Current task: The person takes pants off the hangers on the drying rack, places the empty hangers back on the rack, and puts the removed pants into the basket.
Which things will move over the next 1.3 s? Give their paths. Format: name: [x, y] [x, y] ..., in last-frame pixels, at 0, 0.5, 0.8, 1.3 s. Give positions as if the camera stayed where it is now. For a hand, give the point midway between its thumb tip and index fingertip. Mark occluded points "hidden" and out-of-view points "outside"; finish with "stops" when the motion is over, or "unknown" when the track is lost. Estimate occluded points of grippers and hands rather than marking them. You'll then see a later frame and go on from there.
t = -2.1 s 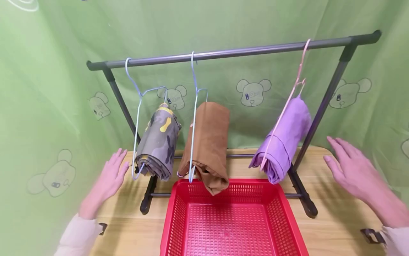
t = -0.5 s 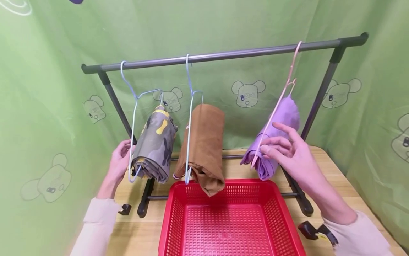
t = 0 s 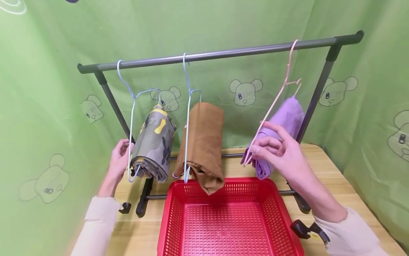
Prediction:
purple pants: [279, 132] [273, 135] [270, 134] [274, 134]
right hand: [266, 135] [264, 140] [274, 143] [293, 143]

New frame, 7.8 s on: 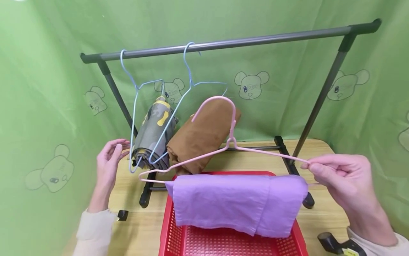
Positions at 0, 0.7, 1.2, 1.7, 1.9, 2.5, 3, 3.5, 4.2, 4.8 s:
pink wire hanger: [231, 145] [229, 144] [227, 145] [223, 146] [224, 145] [220, 148] [222, 145] [224, 146] [207, 164] [220, 162]
left hand: [135, 142] [151, 171] [198, 194] [213, 184] [215, 186] [214, 189] [212, 184] [212, 182] [213, 184] [205, 183]
right hand: [317, 164] [315, 164] [314, 165] [310, 166] [310, 167] [306, 168] [304, 168] [308, 173] [293, 180] [298, 181]

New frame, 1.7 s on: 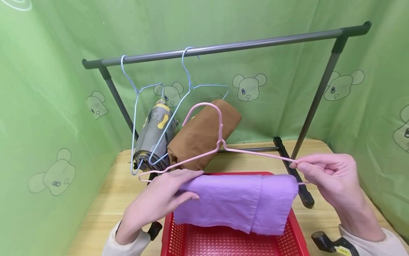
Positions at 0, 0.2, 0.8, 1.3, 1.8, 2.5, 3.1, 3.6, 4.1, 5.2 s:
pink wire hanger: [221, 146] [222, 145] [218, 148] [220, 146] [223, 147] [206, 165] [219, 163] [244, 162] [265, 156] hidden
purple pants: [233, 203] [233, 202] [232, 202] [234, 201] [238, 201] [241, 203] [240, 209] [242, 219] [240, 219] [245, 217]
left hand: [212, 184] [214, 186] [214, 189] [211, 184] [211, 182] [212, 184] [205, 183] [200, 184] [203, 186] [211, 186]
right hand: [306, 164] [306, 165] [302, 166] [300, 167] [304, 171] [290, 178] [296, 179] [320, 182] [342, 182] unknown

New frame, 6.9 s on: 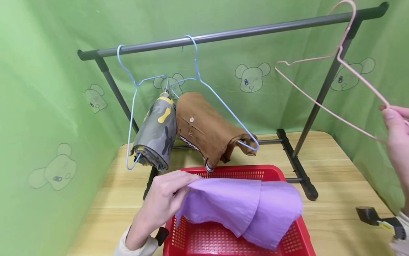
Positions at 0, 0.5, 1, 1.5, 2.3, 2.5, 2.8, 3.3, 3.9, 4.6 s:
purple pants: [242, 209] [243, 206] [241, 207] [239, 206] [230, 212] [231, 214] [232, 210] [235, 215] [234, 220] [231, 222]
left hand: [205, 179] [205, 177] [205, 178] [205, 178] [212, 183] [214, 184] [216, 188] [215, 198] [215, 200] [210, 199]
right hand: [390, 109] [383, 120] unknown

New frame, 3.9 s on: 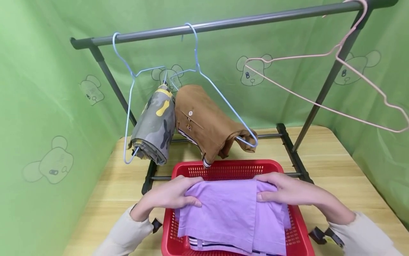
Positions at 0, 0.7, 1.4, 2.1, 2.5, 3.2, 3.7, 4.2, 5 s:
left hand: [214, 196] [209, 194] [209, 199] [193, 188] [172, 181] [147, 159] [137, 145] [138, 122] [143, 117]
right hand: [261, 193] [261, 191] [273, 169] [274, 145] [271, 133] [260, 131] [258, 127] [251, 120] [247, 117]

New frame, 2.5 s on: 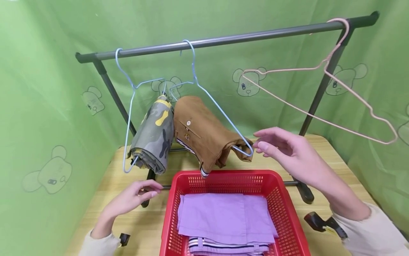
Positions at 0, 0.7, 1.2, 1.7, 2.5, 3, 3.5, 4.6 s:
light blue wire hanger: [196, 83] [196, 83] [196, 82] [196, 83] [198, 83] [201, 82] [210, 79] [224, 75]
brown pants: [206, 134] [206, 134] [206, 132] [206, 133] [205, 134] [210, 134] [217, 135] [230, 138]
left hand: [171, 189] [145, 167] [136, 153] [138, 130] [142, 126] stops
right hand: [266, 141] [255, 139] [254, 135] [247, 128] [243, 126] [251, 117] [266, 110] [292, 112]

